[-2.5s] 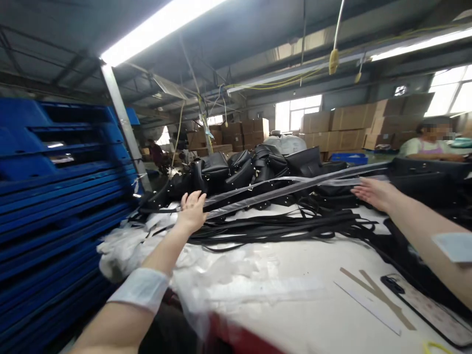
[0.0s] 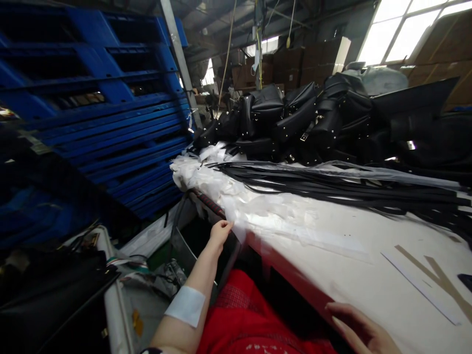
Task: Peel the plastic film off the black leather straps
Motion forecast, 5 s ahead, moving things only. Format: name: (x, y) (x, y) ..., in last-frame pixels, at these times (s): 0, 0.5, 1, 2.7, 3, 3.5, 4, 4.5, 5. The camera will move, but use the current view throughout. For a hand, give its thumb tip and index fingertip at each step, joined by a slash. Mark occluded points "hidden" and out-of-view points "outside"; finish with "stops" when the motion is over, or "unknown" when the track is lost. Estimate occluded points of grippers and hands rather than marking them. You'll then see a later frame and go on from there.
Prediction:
translucent plastic sleeve: (236, 222) (245, 225) (225, 227) (233, 237) (270, 272) (275, 258) (380, 349) (310, 287) hidden
left hand: (234, 221)/(232, 227) (246, 224)/(242, 229) (218, 220)/(218, 222) (235, 229)/(238, 231) (271, 250)/(279, 255) (240, 214)/(240, 215) (301, 290)/(286, 280) (286, 271)/(279, 269) (342, 352)/(337, 334)

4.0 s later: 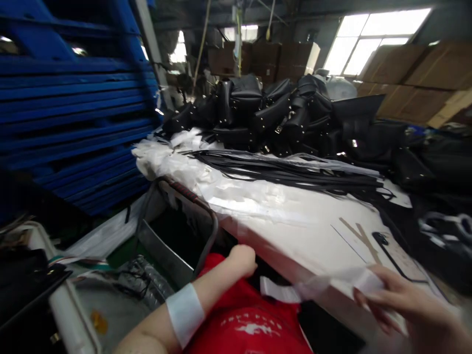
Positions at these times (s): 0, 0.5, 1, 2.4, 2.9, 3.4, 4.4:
translucent plastic sleeve: (324, 284) (279, 253) hidden (269, 252) (274, 253) (277, 241) (274, 238)
left hand: (272, 256)/(260, 251) (260, 244)/(254, 243) (300, 294)/(297, 284) (276, 225)/(270, 232) (282, 237)/(267, 239) (280, 245)/(279, 239) (285, 244)/(287, 249)
right hand: (360, 287)/(358, 289) (306, 281)/(300, 281) (297, 275)/(294, 273) (276, 248)/(270, 260) (281, 251)/(271, 257) (279, 247)/(270, 246) (273, 248)/(269, 255)

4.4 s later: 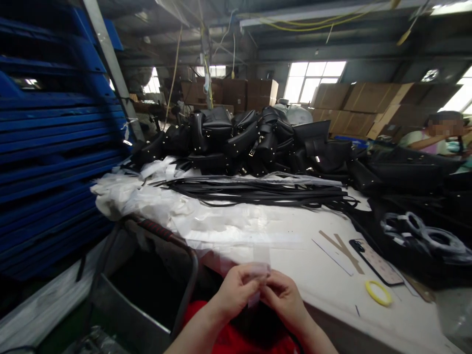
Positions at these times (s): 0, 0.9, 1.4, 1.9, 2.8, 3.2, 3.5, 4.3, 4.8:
translucent plastic sleeve: (257, 272) hidden hidden (232, 255) (273, 294) (284, 341) (276, 328) (251, 297) (255, 294)
black leather strap pair: hidden (242, 203) (237, 202) (249, 196) (301, 238) (299, 244) (307, 248) (314, 249) (297, 248)
right hand: (258, 285)/(256, 294) (232, 200)/(231, 198) (225, 201)/(228, 199) (237, 194)/(238, 193) (311, 234)/(315, 235) (271, 264)/(271, 271) (284, 257)/(279, 255) (297, 266)/(288, 263) (288, 263)/(280, 286)

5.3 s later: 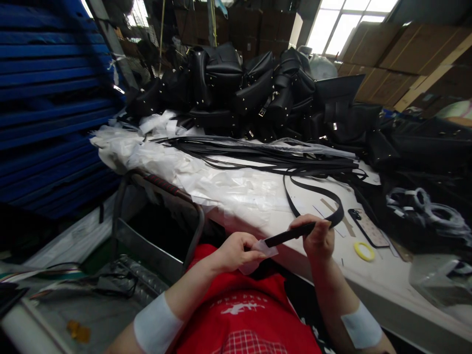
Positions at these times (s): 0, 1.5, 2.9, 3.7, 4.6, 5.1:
translucent plastic sleeve: (258, 255) (254, 260) (263, 236) (265, 242) (297, 233) (293, 222)
black leather strap pair: (333, 214) (301, 197) (308, 199) (295, 212) (325, 199) (320, 193)
left hand: (268, 258)/(262, 263) (272, 236)/(267, 257) (272, 232)/(271, 247) (273, 235)/(272, 250) (323, 203)/(319, 219) (342, 171)/(335, 195)
right hand: (326, 222)/(292, 229) (295, 192)/(281, 195) (279, 209)/(268, 212) (309, 189)/(296, 204) (383, 120)/(350, 139) unknown

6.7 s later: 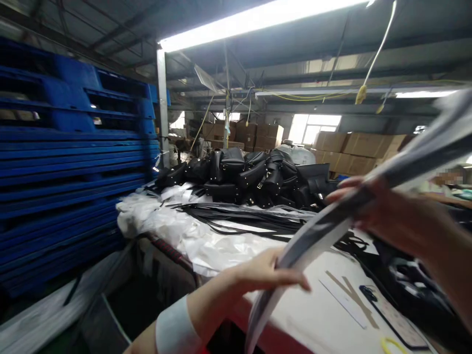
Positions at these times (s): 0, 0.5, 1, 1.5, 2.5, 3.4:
translucent plastic sleeve: (328, 228) (294, 240) (277, 208) (268, 211) hidden hidden
black leather strap pair: (328, 228) (294, 238) (277, 208) (268, 211) hidden hidden
translucent plastic sleeve: hidden hidden hidden hidden (253, 288) (264, 288)
left hand: (298, 284)/(304, 270) (172, 231)/(174, 223) (217, 220)/(219, 211) (249, 265)/(247, 257) (253, 260)/(259, 257) (293, 293)/(293, 299)

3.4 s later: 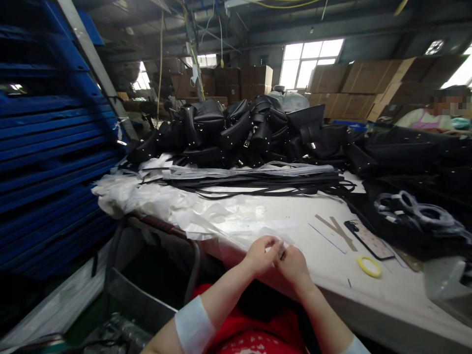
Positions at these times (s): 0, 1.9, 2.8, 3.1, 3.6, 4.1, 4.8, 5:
translucent plastic sleeve: (254, 243) (260, 250) (265, 270) (264, 263) (261, 273) (261, 271) (258, 264) (256, 259)
left hand: (282, 243)/(282, 247) (257, 235)/(263, 238) unknown

